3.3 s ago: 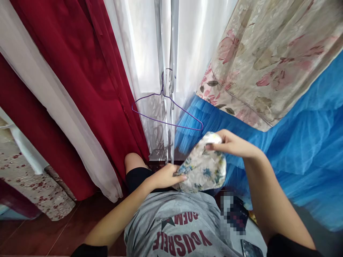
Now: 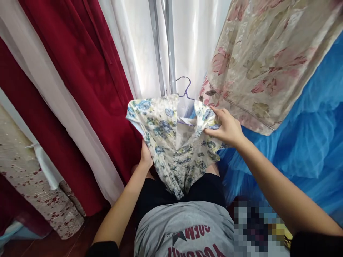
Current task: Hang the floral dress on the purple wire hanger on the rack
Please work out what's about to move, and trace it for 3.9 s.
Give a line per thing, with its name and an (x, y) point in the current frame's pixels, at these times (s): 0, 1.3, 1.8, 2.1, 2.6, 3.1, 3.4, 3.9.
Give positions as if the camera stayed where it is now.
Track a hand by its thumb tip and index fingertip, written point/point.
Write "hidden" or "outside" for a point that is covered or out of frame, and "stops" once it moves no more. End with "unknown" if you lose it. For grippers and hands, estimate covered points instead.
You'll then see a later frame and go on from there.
white and blue floral dress: (174, 146) (180, 156) (172, 151) (172, 150) (182, 147) (178, 147) (179, 153) (175, 145)
purple wire hanger: (184, 111) (178, 117) stops
left hand: (142, 137)/(155, 132) (171, 177)/(169, 167) (166, 180)/(164, 169) (163, 179)/(157, 169) (183, 178)/(184, 181) (184, 177)/(186, 179) (173, 129)/(176, 123) (131, 114)/(133, 115)
right hand: (204, 130)/(208, 107) (206, 134)/(200, 112) (178, 167)/(180, 173) (180, 169)/(183, 177) (180, 167)/(183, 174) (177, 118)/(177, 125) (180, 125)/(180, 130) (177, 143)/(179, 148)

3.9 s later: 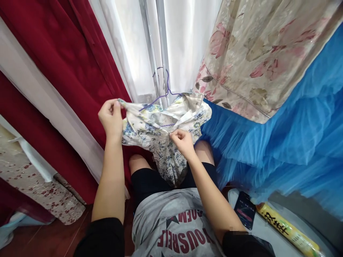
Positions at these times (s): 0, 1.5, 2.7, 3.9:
white and blue floral dress: (167, 136) (191, 173) (169, 145) (172, 139)
left hand: (118, 103)/(121, 105) (181, 163)/(178, 167) (146, 106)/(150, 108) (130, 121)/(133, 122)
right hand: (169, 134)/(172, 139) (190, 161)/(190, 163) (194, 119)/(198, 103) (202, 107)/(195, 110)

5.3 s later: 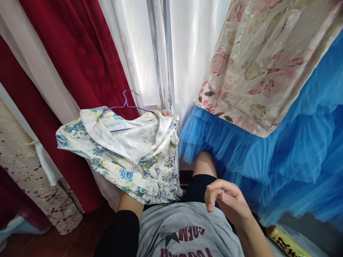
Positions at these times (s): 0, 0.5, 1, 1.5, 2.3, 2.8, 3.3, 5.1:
white and blue floral dress: hidden hidden (164, 154) (164, 153) (165, 151) (165, 154) (166, 151) (203, 188)
right hand: (220, 194)/(207, 188) (214, 187)/(203, 185) (176, 170)/(177, 173) (174, 173)/(180, 178) (166, 125)/(169, 131) (163, 126)/(167, 131) (156, 137)/(161, 139) (210, 187)/(212, 185)

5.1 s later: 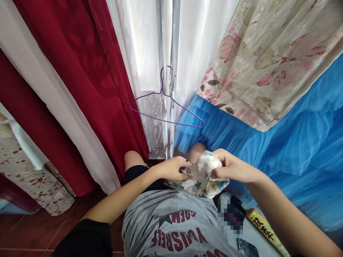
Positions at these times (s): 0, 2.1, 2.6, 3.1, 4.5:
white and blue floral dress: (203, 177) (170, 138) (171, 139) (140, 154) (167, 140)
purple wire hanger: (165, 106) (165, 106) (162, 99) (110, 105) (175, 95)

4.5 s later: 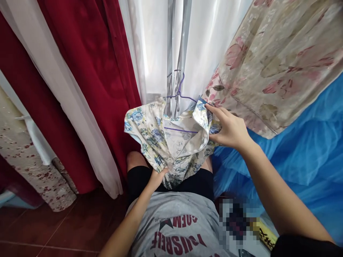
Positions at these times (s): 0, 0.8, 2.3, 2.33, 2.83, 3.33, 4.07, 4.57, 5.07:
white and blue floral dress: (171, 143) (174, 142) (175, 140) (176, 140) (178, 140) (182, 136) (193, 149) (182, 172) (191, 163)
right hand: (207, 131)/(207, 106) (181, 165)/(182, 168) (181, 107)/(180, 113) (180, 108)/(180, 114) (182, 114)/(185, 121) (179, 140)/(183, 146) (196, 155)/(202, 155) (185, 168)/(177, 159) (208, 145)/(210, 138)

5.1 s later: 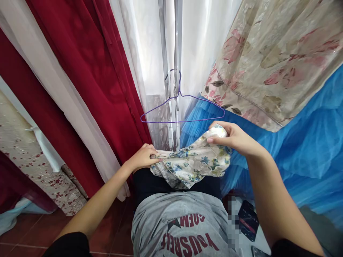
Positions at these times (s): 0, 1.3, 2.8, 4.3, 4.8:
white and blue floral dress: (194, 161) (167, 146) (177, 140) hidden hidden
left hand: (162, 160)/(156, 159) (145, 106)/(152, 103) (134, 116)/(136, 119) unknown
right hand: (209, 142)/(211, 136) (186, 129)/(189, 134) unknown

